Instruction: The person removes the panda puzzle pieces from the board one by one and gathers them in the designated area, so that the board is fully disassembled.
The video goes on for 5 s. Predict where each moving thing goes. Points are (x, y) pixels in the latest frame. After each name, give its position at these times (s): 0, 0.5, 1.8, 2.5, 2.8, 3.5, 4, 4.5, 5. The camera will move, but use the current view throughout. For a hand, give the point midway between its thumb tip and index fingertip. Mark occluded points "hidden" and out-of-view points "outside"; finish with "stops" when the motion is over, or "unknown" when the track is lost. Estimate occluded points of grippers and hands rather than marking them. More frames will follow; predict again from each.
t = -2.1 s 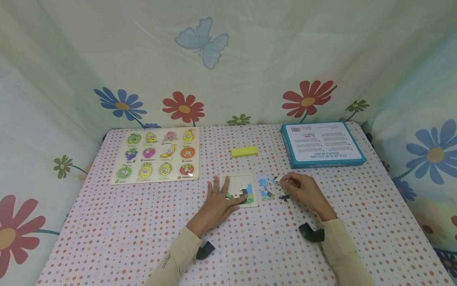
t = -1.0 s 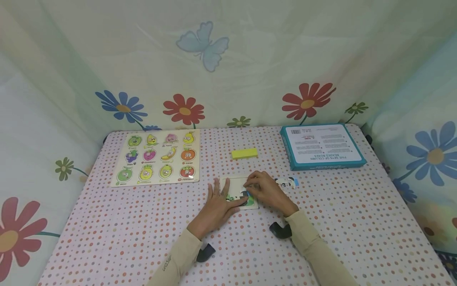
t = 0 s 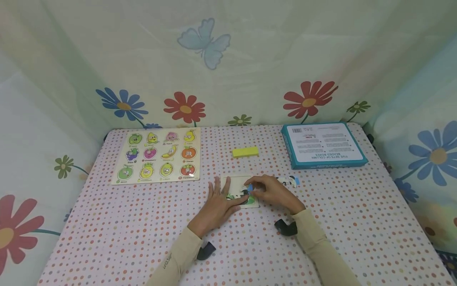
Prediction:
blue and black panda puzzle piece: (248, 189) (247, 189) (259, 180) (295, 185) (300, 188) (299, 193) stops
right hand: (258, 189) (257, 190) (270, 179) (307, 184) (312, 188) (312, 192) (311, 191) (284, 180) (246, 189)

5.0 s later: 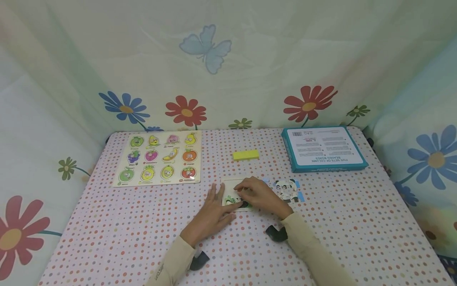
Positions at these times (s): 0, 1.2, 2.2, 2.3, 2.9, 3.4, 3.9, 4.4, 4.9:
light green and white corner puzzle piece: (229, 201) (229, 201) (229, 201) (229, 201) (229, 199) (229, 199) (236, 194) (263, 193) (271, 211)
right hand: (246, 191) (241, 196) (240, 198) (239, 198) (240, 195) (241, 195) (248, 189) (277, 190) (285, 209)

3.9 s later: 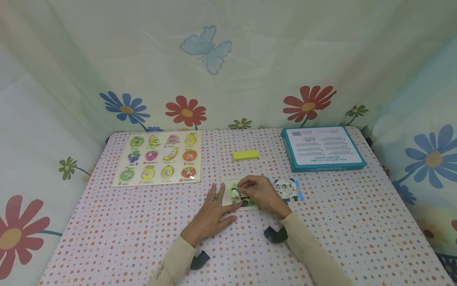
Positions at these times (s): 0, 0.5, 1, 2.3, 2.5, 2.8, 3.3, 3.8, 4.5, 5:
light green and white corner puzzle piece: (236, 194) (263, 193) (271, 210) stops
right hand: (248, 188) (277, 189) (285, 208) (285, 210) (285, 209) (281, 205) (257, 196) (253, 198) stops

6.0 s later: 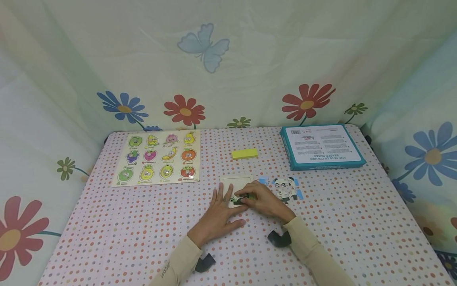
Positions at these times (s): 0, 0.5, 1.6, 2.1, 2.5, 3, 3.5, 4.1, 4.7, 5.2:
black and white panda body puzzle piece: (239, 200) (238, 198) (270, 194) (281, 202) (283, 208) stops
right hand: (248, 197) (250, 194) (285, 191) (296, 200) (298, 206) (302, 205) (300, 205) (300, 206) (301, 206) (293, 193)

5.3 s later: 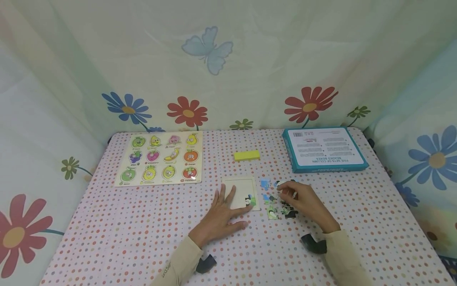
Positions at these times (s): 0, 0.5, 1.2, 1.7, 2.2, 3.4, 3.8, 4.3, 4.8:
green corner puzzle piece with panda paw: (251, 201) (251, 201) (251, 202) (250, 201) (250, 201) (249, 200) (250, 201) (249, 198) (262, 194)
left hand: (259, 215) (252, 205) (245, 201) unknown
right hand: (288, 193) (262, 197) (259, 198) (260, 198) (259, 198) (259, 200) (259, 200) (258, 199) (271, 193)

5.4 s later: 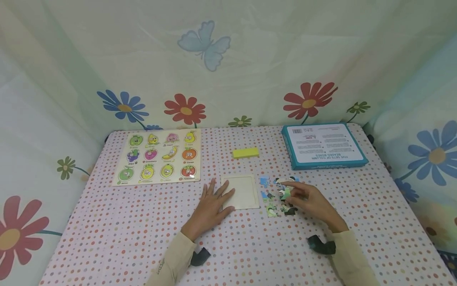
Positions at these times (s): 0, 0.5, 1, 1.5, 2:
green corner puzzle piece with panda paw: (284, 193) (298, 199) (303, 207) stops
right hand: (293, 190) (307, 196) (313, 204) stops

